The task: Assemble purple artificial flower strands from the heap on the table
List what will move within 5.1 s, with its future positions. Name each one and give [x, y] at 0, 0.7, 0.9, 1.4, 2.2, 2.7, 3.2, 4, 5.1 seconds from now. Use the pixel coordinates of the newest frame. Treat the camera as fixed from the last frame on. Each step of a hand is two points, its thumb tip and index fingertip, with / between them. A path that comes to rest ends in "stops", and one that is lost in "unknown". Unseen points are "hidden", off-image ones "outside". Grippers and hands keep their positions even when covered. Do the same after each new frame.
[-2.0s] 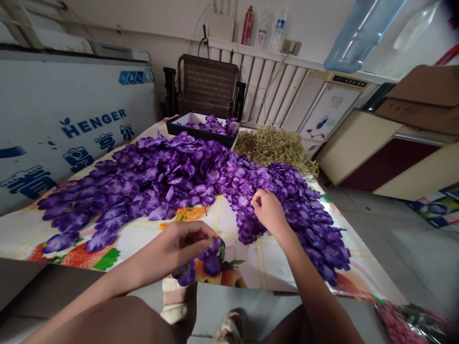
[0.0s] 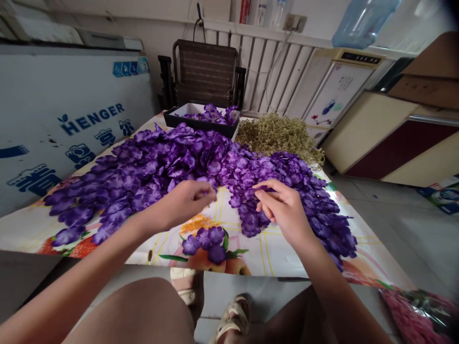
green sprig with purple blossoms: [192, 245] [192, 245] [192, 245] [192, 245] [155, 235] [188, 245] hidden hidden hidden
large purple fabric petal: hidden hidden hidden hidden hidden [213, 216] [217, 224] [215, 228] [215, 229]
small purple fabric petal: [259, 196] [255, 200] [257, 197] [256, 199] [246, 203] [238, 225] [226, 227] [219, 229] [218, 230]
left hand: [219, 202]/[217, 212] [218, 258]/[216, 255] [214, 233]/[208, 242] [202, 222]/[204, 222] [200, 232]/[196, 239] [202, 214]/[193, 229] [213, 220]/[206, 236] [217, 224]/[212, 241] [218, 231]/[215, 245]
right hand: [254, 191]/[253, 193] [255, 196]/[253, 192] [258, 191]/[258, 192] [254, 193]/[254, 193] [247, 199]/[245, 196] [240, 223]/[237, 214] [229, 225]/[237, 229] [213, 224]/[222, 226] [216, 227]/[217, 224]

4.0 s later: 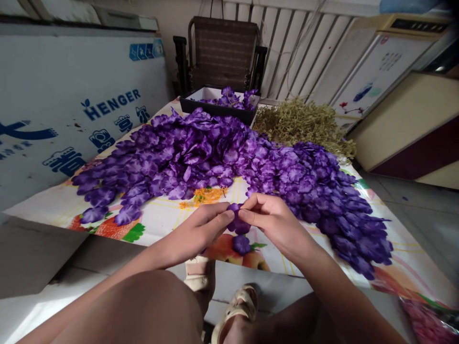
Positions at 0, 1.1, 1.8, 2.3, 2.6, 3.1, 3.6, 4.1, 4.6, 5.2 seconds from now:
green sprig with purple blossoms: hidden hidden [204, 251] [189, 246] [158, 228] [128, 232] [124, 247] [165, 239] [187, 231] [180, 230]
large purple fabric petal: [236, 218] [235, 219] [234, 217] [214, 207] [168, 181] [140, 181] [151, 191] [184, 184] [190, 174] [181, 171]
small purple fabric petal: [240, 219] [239, 220] [237, 216] [215, 207] [170, 181] [142, 181] [152, 191] [186, 184] [192, 174] [182, 171]
left hand: [238, 214]/[232, 230] [239, 221]/[235, 235] [236, 218]/[240, 232] [211, 210]/[203, 225] [168, 186]/[144, 202] [142, 186]/[110, 204] [150, 195]/[123, 215] [183, 189]/[158, 210] [189, 182]/[166, 201] [182, 181]/[154, 199]
right hand: [235, 213]/[243, 216] [237, 216]/[238, 213] [241, 213]/[238, 209] [253, 203]/[242, 189] [240, 189]/[231, 192] [226, 192]/[228, 187] [225, 191]/[232, 195] [233, 195]/[235, 191] [234, 191]/[235, 184] [228, 198]/[226, 189]

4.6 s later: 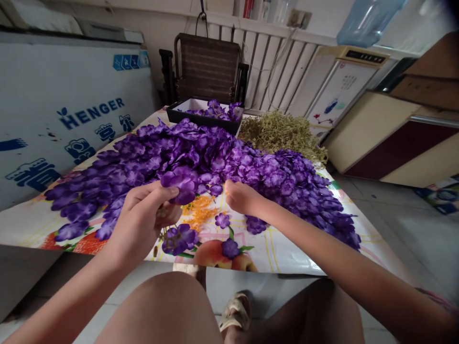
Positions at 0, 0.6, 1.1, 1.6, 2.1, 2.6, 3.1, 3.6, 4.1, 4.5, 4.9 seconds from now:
green sprig with purple blossoms: [178, 237] [172, 237] [165, 246] [159, 246] [157, 250] [159, 252] [158, 253] [182, 244] [230, 248] [237, 248] [240, 248]
large purple fabric petal: [180, 184] [171, 182] [168, 189] [160, 191] [159, 194] [163, 196] [168, 197] [209, 192] [256, 210] [263, 214] [265, 215]
small purple fabric petal: [181, 184] [172, 182] [170, 189] [161, 191] [161, 193] [165, 196] [169, 197] [210, 192] [258, 210] [264, 214] [266, 214]
small orange flower stamen: hidden hidden hidden hidden [224, 191] [231, 193] [240, 196] [255, 200] [271, 224] [270, 217] [271, 218]
left hand: [179, 191]/[157, 211] [172, 191]/[145, 210] [168, 196]/[143, 217] [159, 198]/[132, 220] [157, 201]/[131, 223] [162, 202]/[135, 224] [167, 202]/[139, 225] [208, 196]/[189, 213] [255, 212]/[242, 231] [261, 219]/[253, 236] [264, 220]/[256, 238]
right hand: [223, 199]/[224, 192] [217, 205]/[215, 197] [218, 203]/[217, 194] [221, 189]/[221, 184] [216, 200]/[217, 197] [215, 209]/[216, 204] [227, 196]/[218, 191] [252, 202]/[247, 201] [268, 226]/[267, 222] [268, 225]/[271, 224] [272, 224]/[274, 227]

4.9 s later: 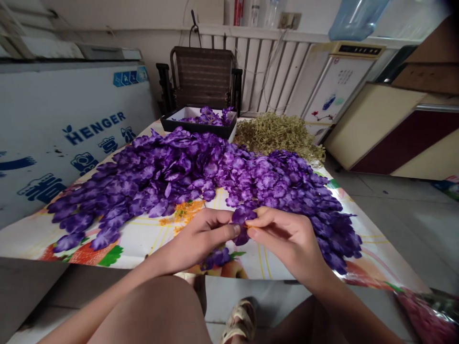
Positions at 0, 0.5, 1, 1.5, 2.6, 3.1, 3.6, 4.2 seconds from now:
green sprig with purple blossoms: [215, 258] [220, 256] [224, 258] [222, 260] [208, 251] [197, 237] [206, 232] [206, 238]
large purple fabric petal: [242, 223] [245, 224] [250, 227] [254, 250] [233, 268] [229, 234] [224, 231] [219, 237]
small purple fabric petal: [244, 222] [245, 224] [250, 227] [255, 249] [234, 268] [229, 234] [225, 231] [219, 237]
left hand: [242, 228]/[233, 247] [243, 234]/[233, 252] [244, 237]/[233, 251] [231, 231]/[237, 240] [227, 253]/[225, 264] [217, 235]/[219, 241] [208, 232]/[212, 242] [207, 236]/[206, 250]
right hand: [249, 232]/[250, 235] [249, 238]/[254, 248] [244, 234]/[242, 226] [253, 239]/[251, 244] [252, 259]/[238, 277] [231, 233]/[237, 224] [222, 232]/[228, 232] [218, 234]/[218, 237]

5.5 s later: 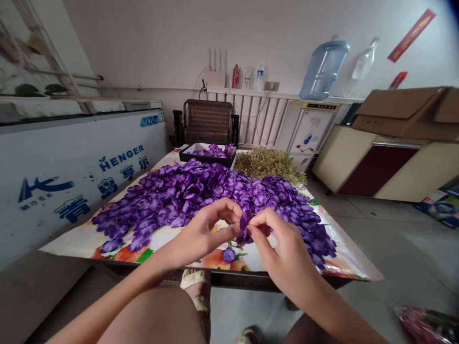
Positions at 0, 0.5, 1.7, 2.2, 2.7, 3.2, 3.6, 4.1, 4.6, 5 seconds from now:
green sprig with purple blossoms: [240, 234] [232, 252] [232, 286] [231, 281] [226, 271] [227, 271] [228, 269] [224, 268] [220, 243] [227, 239]
large purple fabric petal: [245, 223] [237, 225] [238, 256] [240, 261] [235, 248] [237, 247] [237, 247] [229, 244] [216, 223] [224, 220]
small purple fabric petal: [245, 223] [238, 225] [239, 256] [241, 261] [236, 248] [238, 247] [238, 247] [230, 244] [216, 223] [224, 220]
small orange flower stamen: hidden hidden [244, 260] [248, 264] [245, 256] [244, 250] hidden hidden hidden hidden
left hand: [246, 232]/[243, 221] [241, 232]/[239, 238] [245, 261]/[241, 271] [244, 263]/[241, 274] [239, 251]/[235, 260] [239, 252]/[237, 257] [236, 252]/[234, 258] [232, 248]/[224, 265] [214, 228]/[215, 233] [222, 217]/[214, 233]
right hand: [253, 227]/[251, 236] [243, 223]/[246, 237] [249, 261]/[259, 277] [251, 266]/[264, 284] [250, 251]/[243, 256] [249, 248]/[245, 259] [247, 252]/[244, 265] [235, 252]/[248, 261] [256, 288]/[261, 302] [255, 237]/[256, 251]

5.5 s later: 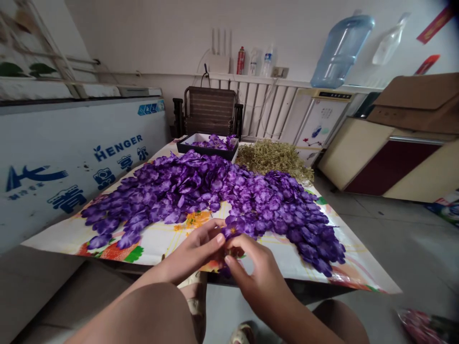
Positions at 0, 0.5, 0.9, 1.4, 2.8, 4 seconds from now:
green sprig with purple blossoms: [229, 250] [228, 262] [221, 264] [224, 274] [201, 271] [203, 265]
large purple fabric petal: [234, 227] [236, 232] [237, 235] [243, 242] hidden hidden
small purple fabric petal: [234, 228] [236, 232] [237, 235] [243, 242] hidden hidden
left hand: [231, 235]/[228, 234] [230, 254]/[230, 246] [224, 257]/[231, 262] [235, 259]/[235, 266] [223, 236]/[226, 248] [228, 242]/[226, 251]
right hand: [228, 259]/[220, 256] [237, 243]/[237, 252] [239, 242]/[243, 251] [243, 238]/[238, 237] [254, 216]/[250, 218] [264, 221]/[255, 221]

